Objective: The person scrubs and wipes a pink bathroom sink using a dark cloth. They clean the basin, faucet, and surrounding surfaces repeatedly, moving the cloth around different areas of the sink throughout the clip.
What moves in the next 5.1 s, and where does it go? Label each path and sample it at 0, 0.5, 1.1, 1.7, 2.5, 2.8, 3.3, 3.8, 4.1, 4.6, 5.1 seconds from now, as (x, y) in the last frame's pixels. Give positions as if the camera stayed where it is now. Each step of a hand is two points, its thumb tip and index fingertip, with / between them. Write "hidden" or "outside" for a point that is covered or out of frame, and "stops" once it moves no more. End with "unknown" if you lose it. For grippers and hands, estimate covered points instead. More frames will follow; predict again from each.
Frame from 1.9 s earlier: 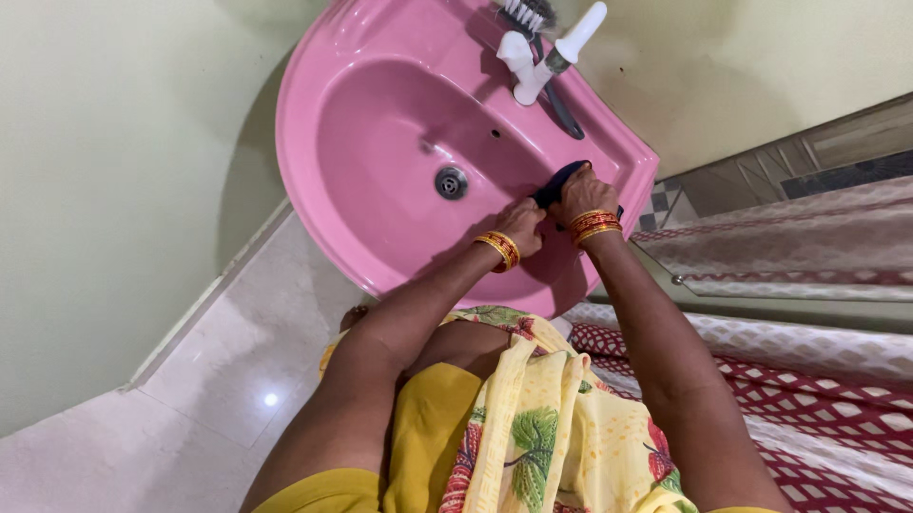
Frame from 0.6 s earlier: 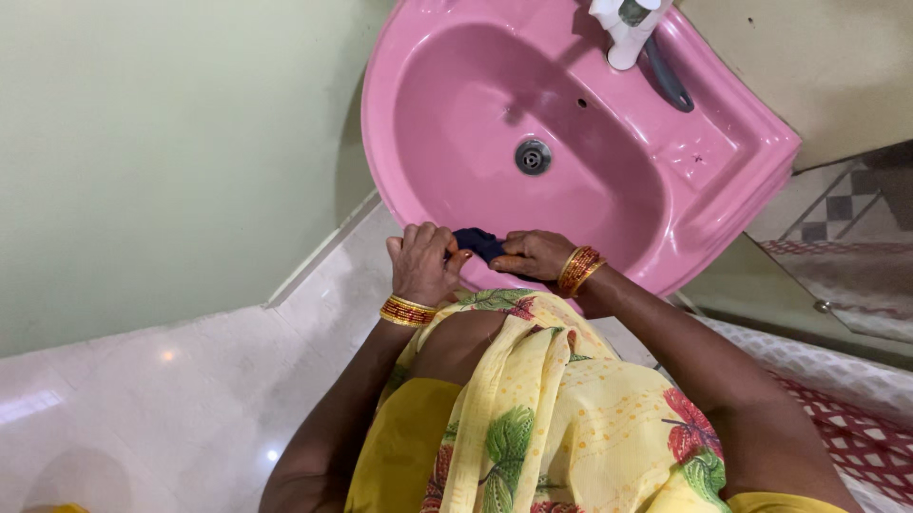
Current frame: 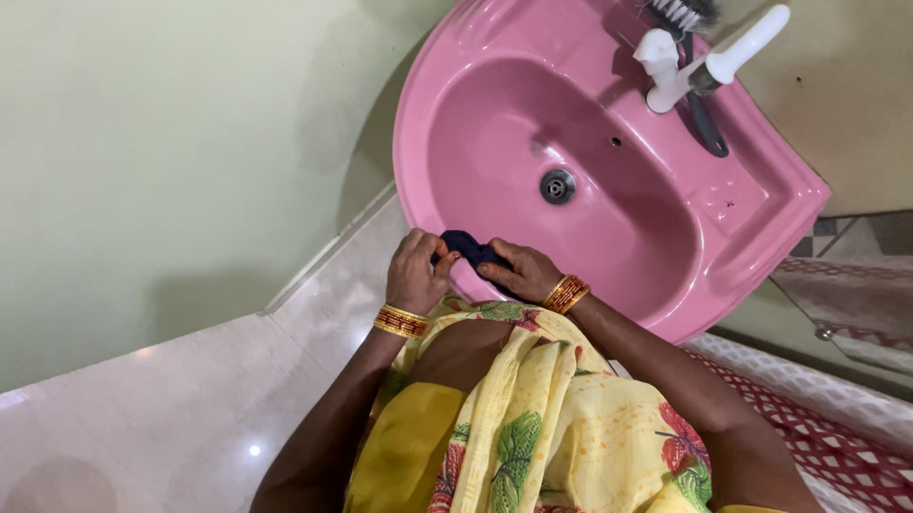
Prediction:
dark navy cloth: (469, 249) (437, 169) (489, 111) (470, 187) (548, 117) (599, 187) (520, 127) (448, 212) (549, 224) (462, 238) (481, 271)
left hand: (456, 254)/(440, 254) (428, 157)/(416, 151) (438, 107)/(448, 92) (426, 105)/(436, 84) (423, 100)/(435, 74) (421, 103)/(433, 73) (419, 96)/(432, 73) (418, 91)/(433, 74) (414, 93)/(428, 79) (428, 131)/(435, 118) (468, 191)/(459, 184)
right hand: (480, 268)/(491, 261) (430, 181)/(446, 179) (507, 129)/(516, 115) (460, 214)/(475, 213) (537, 123)/(557, 122) (591, 180)/(617, 184) (489, 170)/(504, 135) (459, 247)/(460, 230) (557, 228)/(569, 207) (464, 244)/(460, 219) (482, 273)/(481, 252)

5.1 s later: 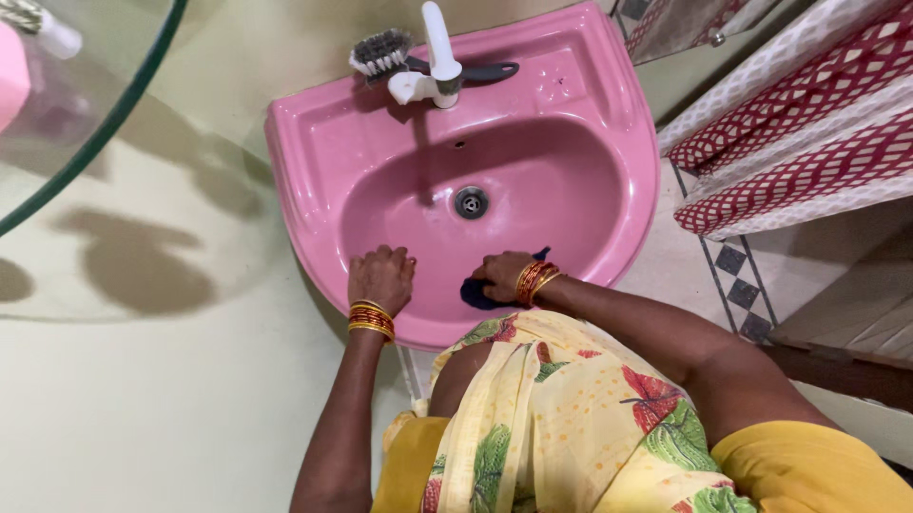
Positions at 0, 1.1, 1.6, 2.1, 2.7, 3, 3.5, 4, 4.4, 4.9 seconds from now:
dark navy cloth: (485, 291) (454, 265) (355, 265) (340, 264) (280, 181) (261, 121) (266, 60) (267, 40) (313, 56) (378, 69)
left hand: (412, 259)/(404, 260) (413, 273)/(407, 246) (299, 248)/(284, 241) (325, 236)/(267, 222) (289, 163)/(222, 135) (264, 103)/(202, 83) (262, 56)/(220, 52) (286, 41)/(258, 23) (344, 63)/(325, 39) (392, 100)/(388, 64)
right hand: (486, 292)/(473, 278) (506, 259)/(487, 232) (438, 291)/(409, 265) (398, 309)/(356, 289) (306, 207)/(270, 167) (291, 177)/(263, 110) (297, 97)/(276, 46) (325, 71)/(306, 26) (374, 83)/(370, 53) (436, 85)/(410, 54)

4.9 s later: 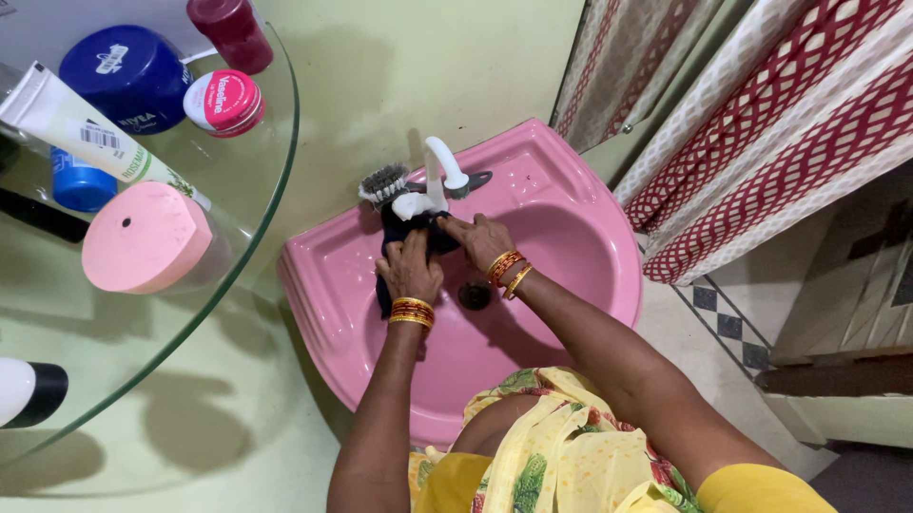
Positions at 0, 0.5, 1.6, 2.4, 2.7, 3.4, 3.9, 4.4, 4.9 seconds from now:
dark navy cloth: (415, 237) (495, 211) (552, 197) (643, 256) (641, 295) (582, 369) (535, 376) (527, 390) (540, 389)
left hand: (433, 260)/(424, 231) (509, 240)/(500, 208) (556, 232)/(561, 201) (625, 275)/(647, 255) (628, 310)/(640, 288) (568, 383)/(572, 368) (524, 396)/(513, 376) (517, 409)/(517, 402) (545, 413)/(534, 418)
right hand: (467, 238)/(441, 219) (523, 204)/(509, 186) (580, 205)/(577, 181) (670, 287)/(680, 252) (665, 321)/(676, 304) (605, 385)/(609, 372) (577, 361)/(555, 349) (567, 381)/(563, 380) (560, 388)/(571, 386)

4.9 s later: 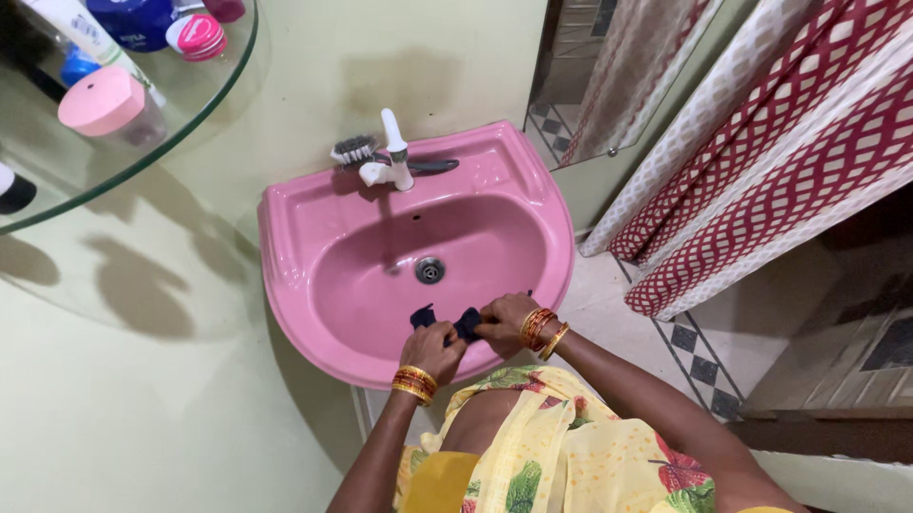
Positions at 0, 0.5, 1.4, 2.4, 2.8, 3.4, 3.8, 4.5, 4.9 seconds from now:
dark navy cloth: (459, 325) (471, 304) (505, 272) (518, 201) (513, 163) (509, 163) (504, 149) (486, 163) (490, 182)
left hand: (459, 343)/(449, 349) (468, 326)/(461, 323) (502, 301)/(494, 294) (537, 243)/(519, 193) (524, 205)/(502, 158) (522, 216)/(507, 182) (517, 202)/(503, 173) (510, 196)/(491, 180) (512, 219)/(494, 191)
right hand: (479, 328)/(491, 329) (494, 309)/(499, 295) (543, 260)/(531, 248) (521, 195)/(519, 152) (506, 157)/(516, 113) (511, 175)/(519, 134) (508, 163)/(503, 120) (493, 168)/(490, 151) (504, 182)/(498, 166)

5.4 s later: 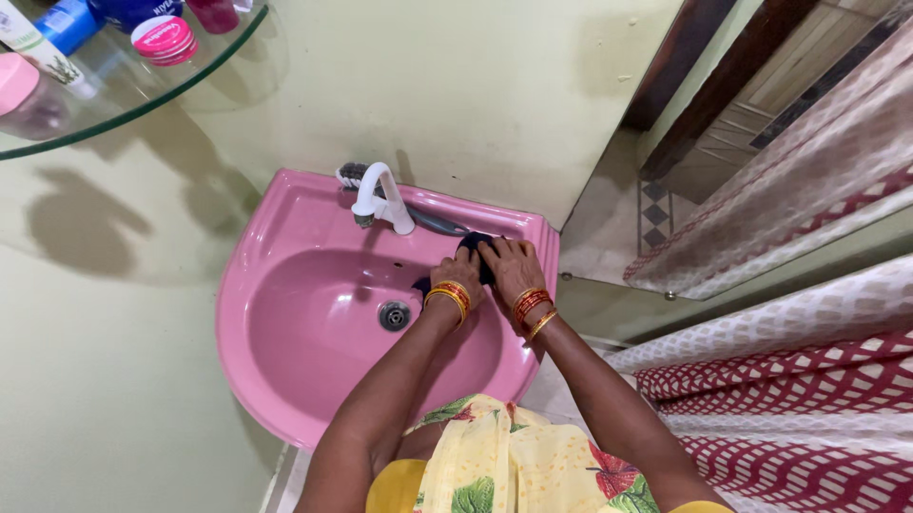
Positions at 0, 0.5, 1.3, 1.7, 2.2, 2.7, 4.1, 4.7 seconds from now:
dark navy cloth: (476, 252) (480, 250) (491, 267) (490, 288) (487, 339) (486, 340) (489, 290) (477, 250)
grey scrub brush with white bristles: (404, 207) (404, 207) (404, 207) (404, 207) (407, 210) (379, 226) (401, 314) (401, 314)
left hand: (480, 283)/(474, 252) (482, 276)/(482, 255) (490, 304)/(484, 270) (471, 305)/(476, 279) (478, 373)/(491, 349) (478, 374)/(492, 350) (478, 314)/(465, 294) (477, 307)/(471, 254)
right hand: (493, 279)/(483, 243) (496, 263)/(497, 236) (501, 285)/(499, 259) (488, 272)/(490, 262) (449, 221)/(452, 216) (440, 257)/(453, 245) (507, 283)/(509, 258) (483, 272)/(480, 243)

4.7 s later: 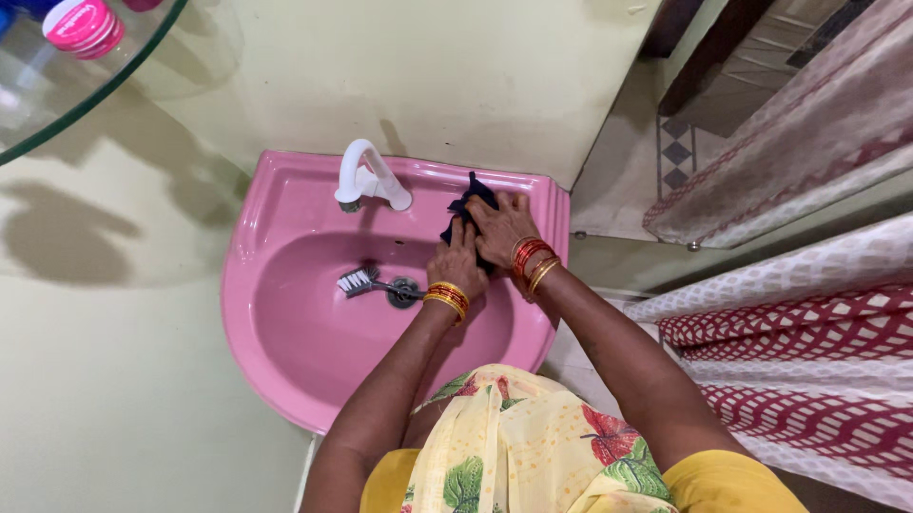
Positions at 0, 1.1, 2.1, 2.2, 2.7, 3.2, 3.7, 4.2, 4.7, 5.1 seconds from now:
dark navy cloth: (472, 217) (485, 220) (486, 249) (490, 253) (479, 242) (481, 240) (487, 234) (489, 247) (491, 229) (495, 238)
left hand: (479, 275)/(466, 221) (481, 271)/(489, 219) (484, 298)/(480, 239) (488, 301)/(484, 242) (472, 292)/(471, 231) (473, 288)/(473, 231) (480, 283)/(481, 226) (482, 295)/(484, 233) (488, 278)/(490, 218) (497, 284)/(494, 229)
right hand: (481, 239)/(475, 208) (492, 237)/(504, 224) (498, 261)/(495, 238) (503, 267)/(499, 246) (491, 260)/(486, 235) (492, 256)/(488, 228) (496, 249)/(496, 227) (500, 260)/(500, 236) (501, 238)/(508, 227) (509, 248)/(510, 239)

